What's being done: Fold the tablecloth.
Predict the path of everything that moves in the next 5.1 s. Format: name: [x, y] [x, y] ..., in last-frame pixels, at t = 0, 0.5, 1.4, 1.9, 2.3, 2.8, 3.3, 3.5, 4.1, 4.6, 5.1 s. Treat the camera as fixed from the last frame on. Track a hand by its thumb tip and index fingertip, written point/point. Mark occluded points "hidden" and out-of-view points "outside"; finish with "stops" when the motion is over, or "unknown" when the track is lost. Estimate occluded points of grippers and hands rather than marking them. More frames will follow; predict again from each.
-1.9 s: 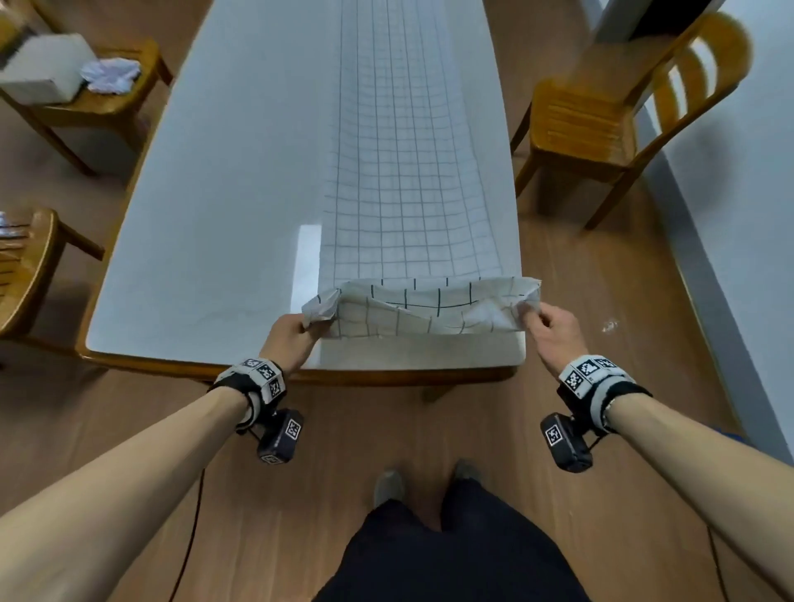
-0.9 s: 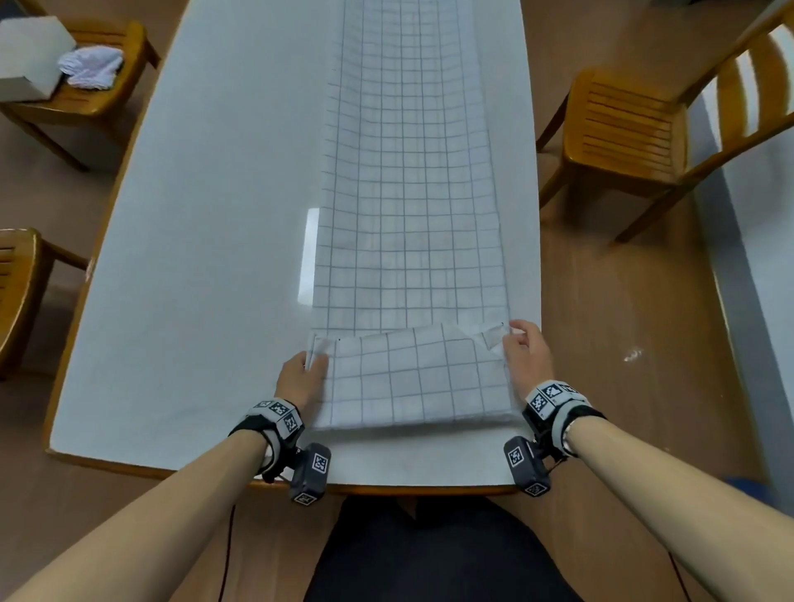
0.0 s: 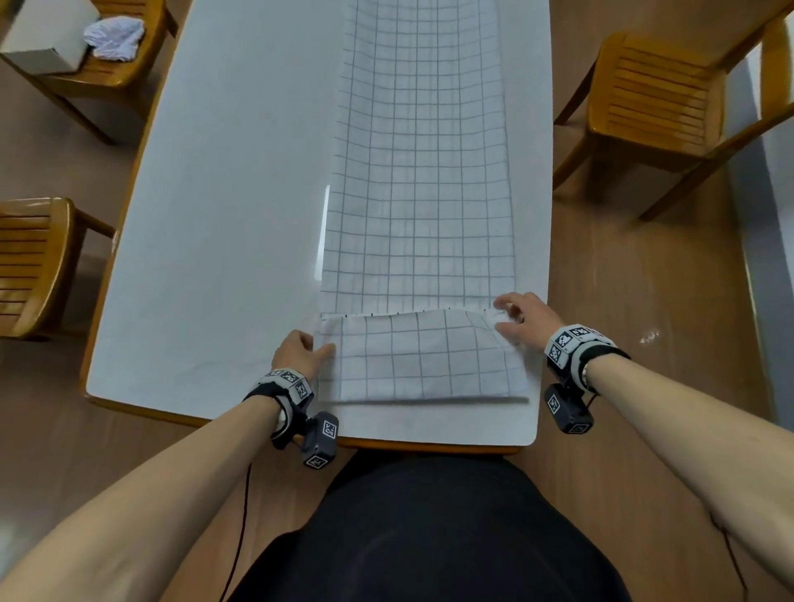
white grid-patterned tablecloth: [422, 209] [423, 217] [424, 215] [425, 216] [428, 214] [427, 220] [426, 218] [424, 212] [421, 223] [416, 204] [411, 225]
left hand: [332, 346]/[313, 346] [322, 337]/[314, 353] [321, 334]/[314, 354] [347, 341]/[336, 344] [346, 339]/[322, 320] [352, 362]/[332, 344] [351, 380]/[339, 382] [347, 360]/[340, 361] [328, 346]/[318, 364] [324, 348]/[310, 313] [374, 398]/[379, 352]
right hand: [497, 326]/[496, 309] [512, 307]/[511, 310] [524, 317]/[521, 321] [511, 332]/[524, 326] [509, 354]/[515, 357] [518, 358]/[519, 357] [511, 362]/[510, 355] [517, 354]/[515, 352] [521, 327]/[525, 363] [508, 337]/[525, 324] [476, 406]/[466, 354]

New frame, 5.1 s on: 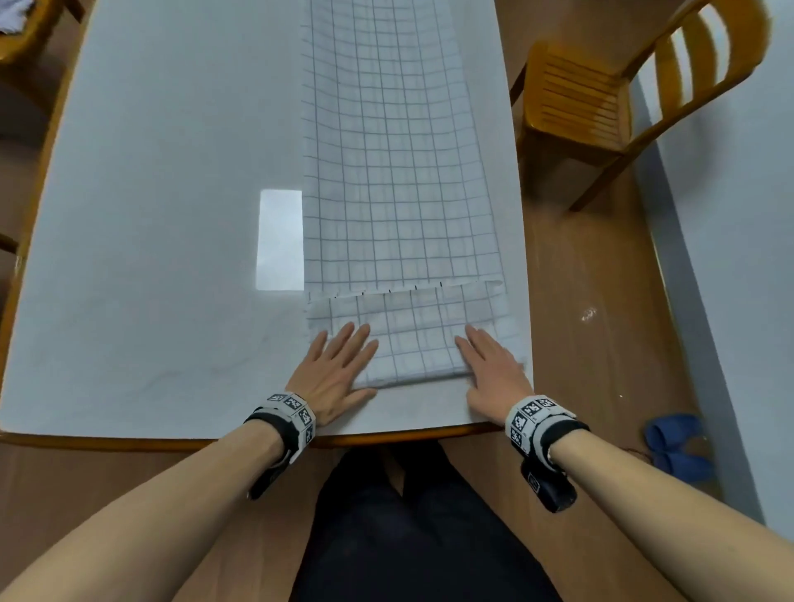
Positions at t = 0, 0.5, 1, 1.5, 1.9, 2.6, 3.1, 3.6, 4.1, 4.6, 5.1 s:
white grid-patterned tablecloth: [397, 202] [403, 209] [436, 229] [443, 200] [419, 142] [405, 173] [401, 195] [404, 187] [405, 185] [402, 164] [423, 195]
left hand: [373, 388]/[372, 339] [313, 374]/[341, 332] [306, 428]/[345, 389] [320, 359]/[315, 371] [312, 257]/[315, 260] [313, 313]/[291, 340] [309, 332]/[294, 350] [314, 346]/[307, 317] [344, 379]/[360, 321] [336, 348]/[358, 319] [356, 385]/[344, 390]
right hand: [476, 383]/[461, 332] [508, 372]/[506, 329] [535, 415]/[520, 389] [560, 330]/[559, 350] [515, 299]/[517, 281] [494, 304]/[505, 313] [502, 307]/[501, 328] [511, 322]/[508, 321] [477, 369]/[466, 320] [494, 353]/[485, 310] [522, 366]/[520, 378]

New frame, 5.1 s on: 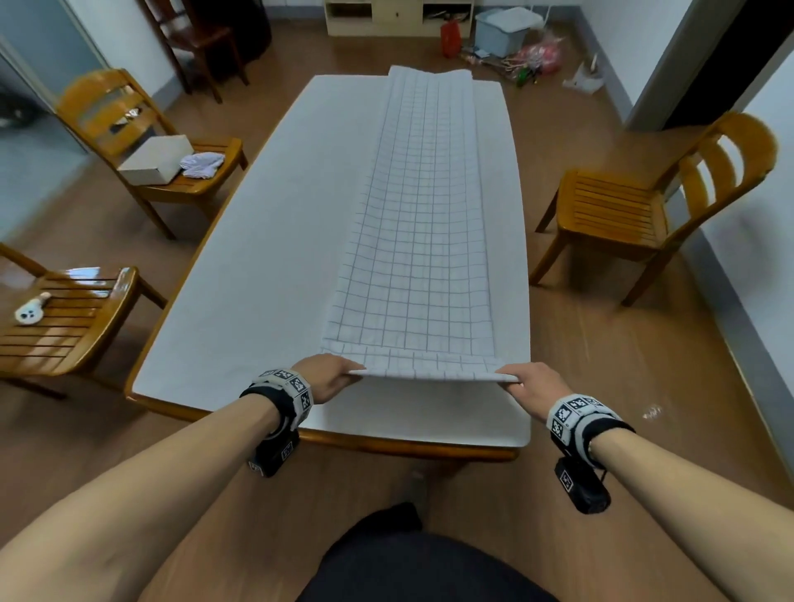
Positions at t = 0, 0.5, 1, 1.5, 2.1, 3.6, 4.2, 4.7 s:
white grid-patterned tablecloth: [419, 242] [426, 256] [421, 236] [419, 239] [419, 241] [434, 266] [426, 262] [422, 255]
left hand: [362, 373]/[356, 383] [361, 371]/[340, 381] [362, 329]/[359, 312] [357, 359]/[361, 340] [336, 377]/[365, 341] [361, 384]/[346, 400] [361, 336]/[357, 321] [368, 346]/[364, 326]
right hand: [502, 381]/[501, 392] [513, 385]/[519, 391] [503, 342]/[509, 337] [499, 338]/[499, 342] [489, 375]/[474, 342] [509, 388]/[531, 402] [508, 335]/[509, 332] [499, 345]/[504, 326]

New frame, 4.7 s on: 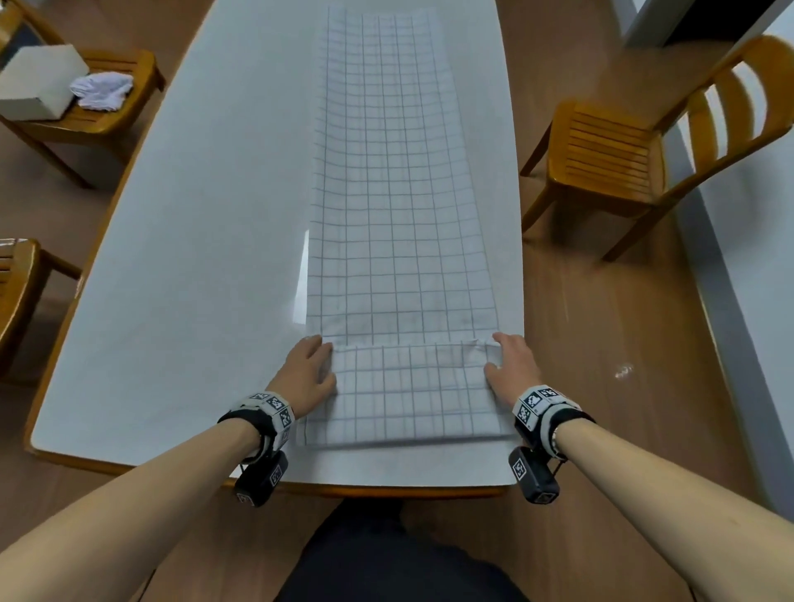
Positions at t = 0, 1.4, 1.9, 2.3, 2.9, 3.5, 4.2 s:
white grid-patterned tablecloth: [396, 251] [399, 263] [395, 295] [386, 279] [378, 248] [378, 239] [381, 260]
left hand: [333, 375]/[327, 343] [319, 440]/[339, 422] [328, 432]/[296, 448] [309, 387]/[300, 364] [304, 365]/[301, 331] [309, 368]/[300, 328] [319, 424]/[322, 380]
right hand: [490, 363]/[495, 336] [508, 432]/[487, 396] [514, 428]/[514, 427] [500, 384]/[515, 346] [476, 364]/[489, 324] [464, 367]/[479, 332] [478, 413]/[463, 368]

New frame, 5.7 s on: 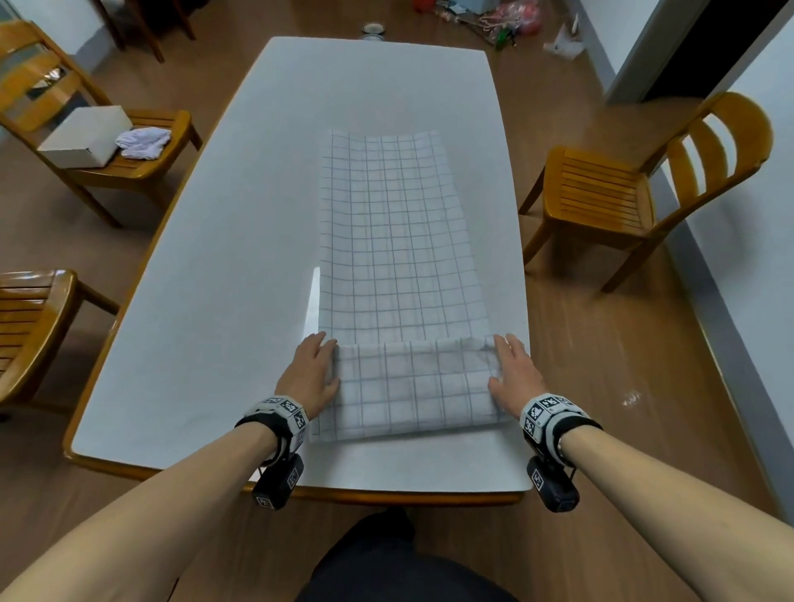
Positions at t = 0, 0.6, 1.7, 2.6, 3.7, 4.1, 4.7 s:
white grid-patterned tablecloth: [399, 295] [398, 283] [402, 313] [394, 290] [391, 276] [393, 308] [402, 349]
left hand: [336, 377]/[332, 340] [342, 437]/[359, 377] [337, 404]/[319, 420] [319, 357]/[318, 317] [322, 405]/[331, 354] [320, 438]/[334, 393] [323, 449]/[321, 454]
right hand: [492, 379]/[496, 339] [487, 425]/[470, 366] [503, 403]/[506, 407] [489, 349]/[495, 305] [483, 393]/[463, 346] [498, 422]/[468, 382] [502, 435]/[512, 437]

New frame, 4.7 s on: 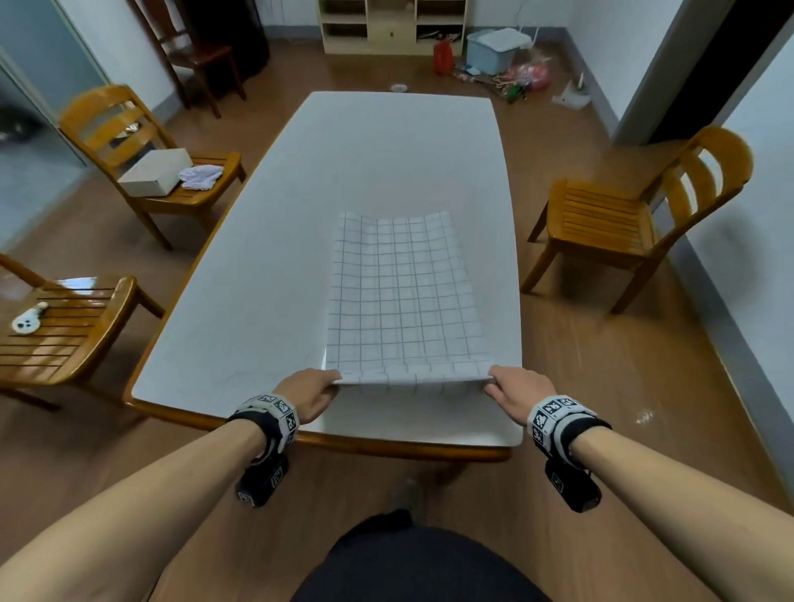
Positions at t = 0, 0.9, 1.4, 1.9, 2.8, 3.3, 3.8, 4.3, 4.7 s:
white grid-patterned tablecloth: [402, 308] [400, 288] [401, 286] [403, 302] [399, 311] [394, 306] [393, 305] [400, 323] [409, 333]
left hand: [335, 385]/[333, 392] [343, 356]/[356, 324] [339, 370]/[359, 330] [346, 387]/[363, 359] [337, 323]/[334, 321] [329, 371]/[349, 332] [328, 367]/[348, 334] [343, 370]/[351, 368] [353, 335]/[335, 334]
right hand: [485, 382]/[495, 387] [473, 354]/[464, 324] [475, 363]/[458, 324] [481, 380]/[462, 349] [478, 321]/[475, 313] [464, 361]/[453, 328] [472, 358]/[454, 334] [480, 369]/[467, 364] [485, 324]/[485, 321]

